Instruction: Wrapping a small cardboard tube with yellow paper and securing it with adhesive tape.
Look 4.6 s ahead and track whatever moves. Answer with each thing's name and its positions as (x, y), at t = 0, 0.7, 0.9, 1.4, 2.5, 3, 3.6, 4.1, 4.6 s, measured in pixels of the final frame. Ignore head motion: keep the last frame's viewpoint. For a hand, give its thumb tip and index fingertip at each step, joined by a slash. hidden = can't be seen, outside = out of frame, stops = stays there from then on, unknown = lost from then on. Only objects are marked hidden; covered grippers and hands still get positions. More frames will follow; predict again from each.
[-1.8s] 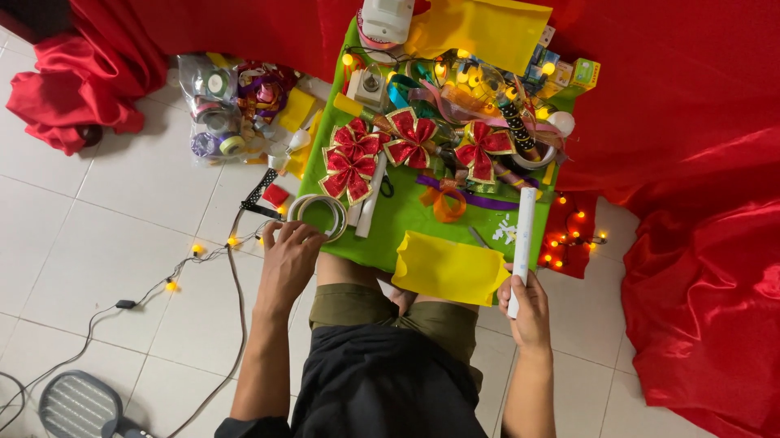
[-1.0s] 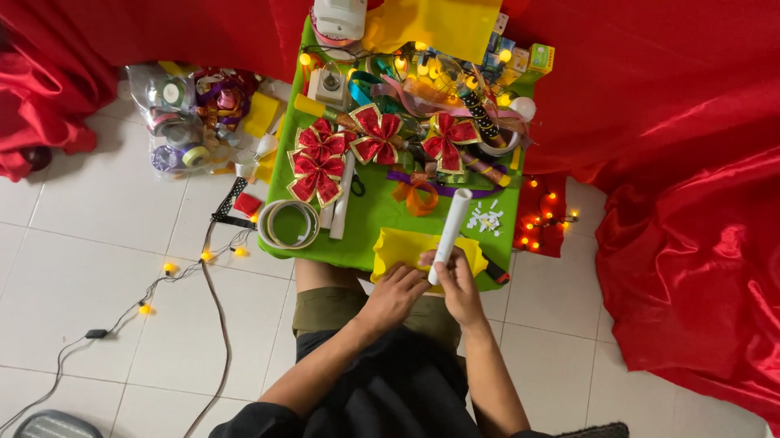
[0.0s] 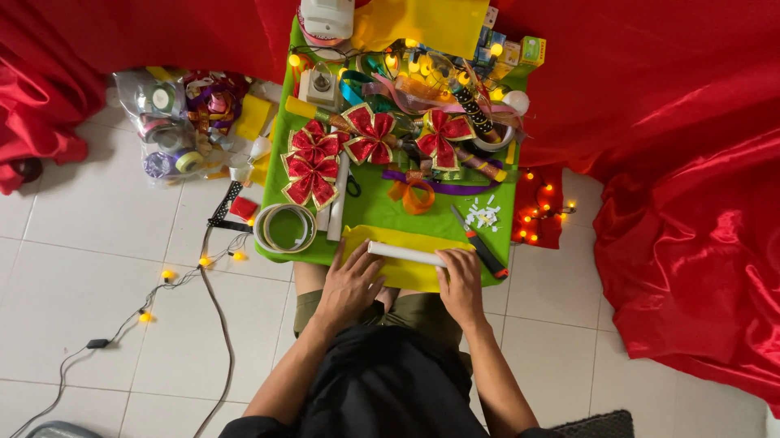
left hand: (383, 275)/(382, 262) (397, 264)/(400, 264) (406, 265)/(413, 261) (398, 266)/(407, 252) (398, 263)/(402, 252) (399, 264)/(402, 253) (405, 249)/(403, 230) (405, 249)/(404, 239) (406, 249)/(403, 238)
right hand: (437, 266)/(434, 250) (432, 259)/(429, 242) (433, 259)/(431, 239) (457, 265)/(462, 242) (429, 240)/(424, 231) (429, 244)/(426, 239) (441, 248)/(427, 228) (474, 274)/(480, 258) (471, 272)/(473, 257)

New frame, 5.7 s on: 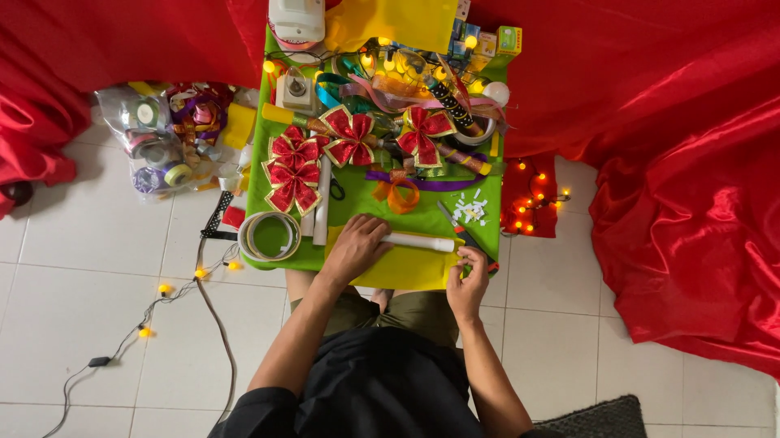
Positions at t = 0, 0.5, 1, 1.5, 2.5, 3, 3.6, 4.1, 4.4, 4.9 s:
white cardboard tube: (403, 241) (402, 242) (401, 242) (401, 242) (401, 242) (400, 240) (419, 259) (396, 227) (398, 239) (394, 249)
yellow wrapping paper sheet: (397, 260) (396, 261) (395, 261) (396, 262) (395, 262) (395, 261) (426, 255) (417, 255) (416, 266) (401, 264)
left hand: (395, 246)/(386, 235) (392, 249)/(387, 235) (398, 248)/(397, 230) (399, 248)/(401, 230) (398, 247)/(402, 238) (395, 246)/(402, 236) (418, 263)/(413, 252) (392, 244)/(391, 230) (395, 254)/(394, 237) (381, 264)/(383, 249)
right hand: (461, 265)/(460, 249) (453, 260)/(453, 245) (448, 256)/(446, 245) (448, 254)/(445, 244) (447, 254)/(445, 247) (447, 255)/(445, 249) (454, 275)/(488, 246) (437, 263)/(437, 252) (446, 266)/(457, 236) (434, 243)/(436, 235)

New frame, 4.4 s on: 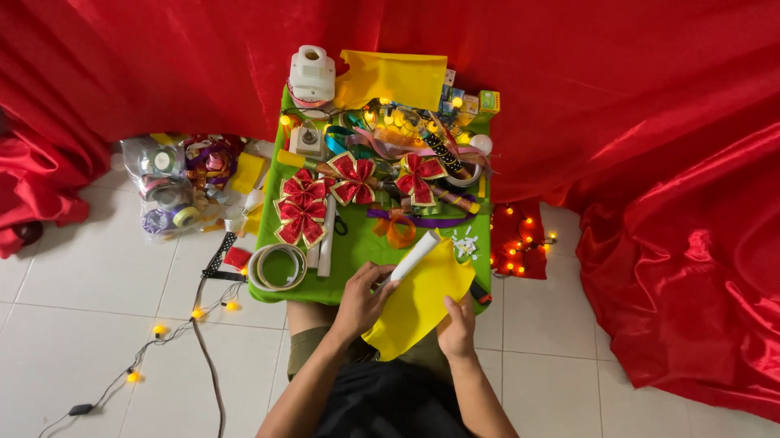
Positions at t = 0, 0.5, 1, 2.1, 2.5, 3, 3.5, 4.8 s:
yellow wrapping paper sheet: (417, 297) (403, 296) (397, 291) stops
left hand: (398, 283)/(397, 269) (385, 294)/(386, 280) (388, 275)/(393, 265) (380, 280)/(383, 272) (382, 281)/(384, 272) (381, 282)/(381, 272) (384, 278)/(384, 275) (383, 281)/(389, 274)
right hand: (444, 297)/(454, 269) (433, 277)/(434, 270) (454, 276)/(456, 277) (391, 283)/(384, 266) (410, 273)/(412, 265) (421, 273)/(416, 267) (432, 274)/(427, 267) (420, 280)/(421, 274)

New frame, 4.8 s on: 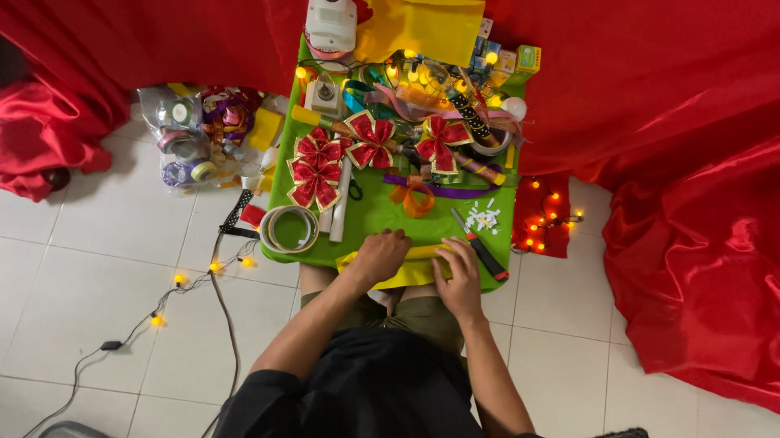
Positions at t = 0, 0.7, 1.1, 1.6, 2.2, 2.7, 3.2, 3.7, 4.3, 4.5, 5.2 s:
yellow wrapping paper sheet: (406, 266) (421, 240) (417, 238) (411, 238) (414, 240) (413, 239) (398, 233) (387, 223) (375, 221) (385, 229) (416, 247)
left hand: (395, 254)/(402, 248) (408, 252)/(408, 234) (406, 248)/(401, 234) (408, 249)/(398, 235) (415, 256)/(393, 253) (408, 257)/(397, 248) (398, 247)/(394, 228) (389, 241)/(384, 222) (388, 240)/(376, 223) (396, 250)/(384, 230) (422, 274)/(411, 249)
right hand: (433, 258)/(435, 251) (439, 249)/(429, 244) (433, 239)/(420, 229) (429, 245)/(417, 231) (421, 246)/(412, 229) (427, 248)/(417, 230) (411, 260)/(410, 234) (411, 272)/(411, 258) (418, 277)/(414, 273) (422, 273)/(418, 258) (418, 244)/(422, 220)

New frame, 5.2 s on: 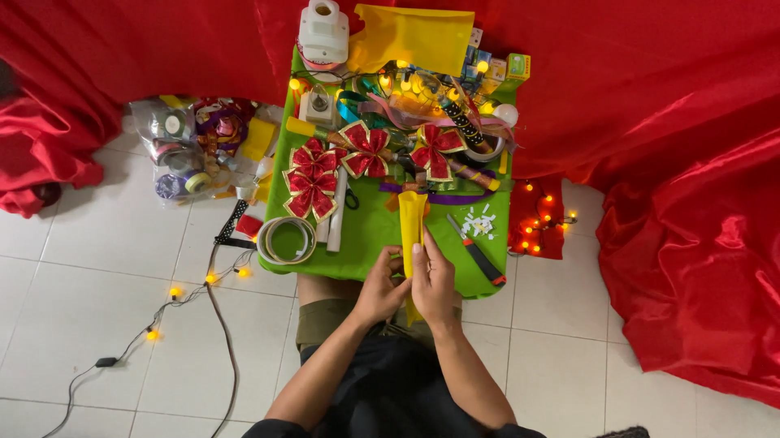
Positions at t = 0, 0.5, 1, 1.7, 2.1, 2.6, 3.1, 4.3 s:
yellow wrapping paper sheet: (413, 252) (420, 258) (369, 221) (362, 225) (367, 233) (401, 242) (402, 250) (400, 254)
left hand: (419, 279)/(408, 254) (418, 276)/(419, 257) (380, 238)/(373, 219) (378, 233)/(362, 223) (388, 239)/(367, 230) (409, 287)/(402, 260) (420, 267)/(423, 251) (423, 264)/(421, 256)
right hand: (415, 248)/(419, 224) (412, 242)/(426, 212) (409, 276)/(408, 249) (424, 268)/(421, 263) (404, 282)/(409, 258) (442, 273)/(441, 258) stops

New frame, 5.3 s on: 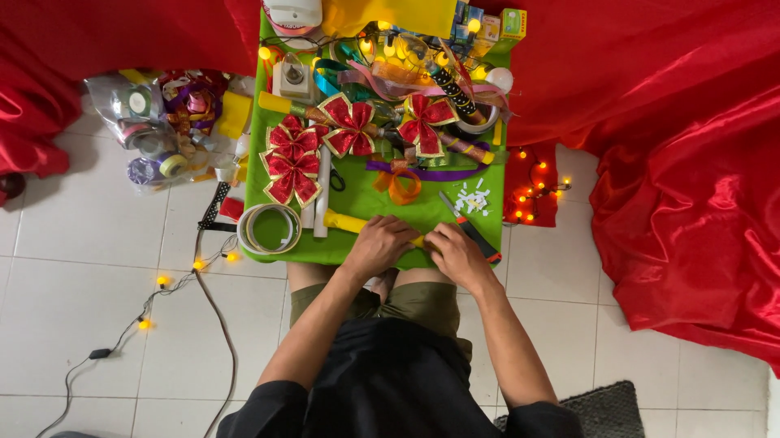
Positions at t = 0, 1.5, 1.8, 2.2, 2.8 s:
yellow wrapping paper sheet: (391, 232) (411, 261) (404, 260) (399, 262) (398, 266)
left hand: (415, 245)/(413, 236) (430, 255)/(431, 248) (426, 256)/(425, 248) (422, 258)/(423, 245) (422, 260)/(423, 252)

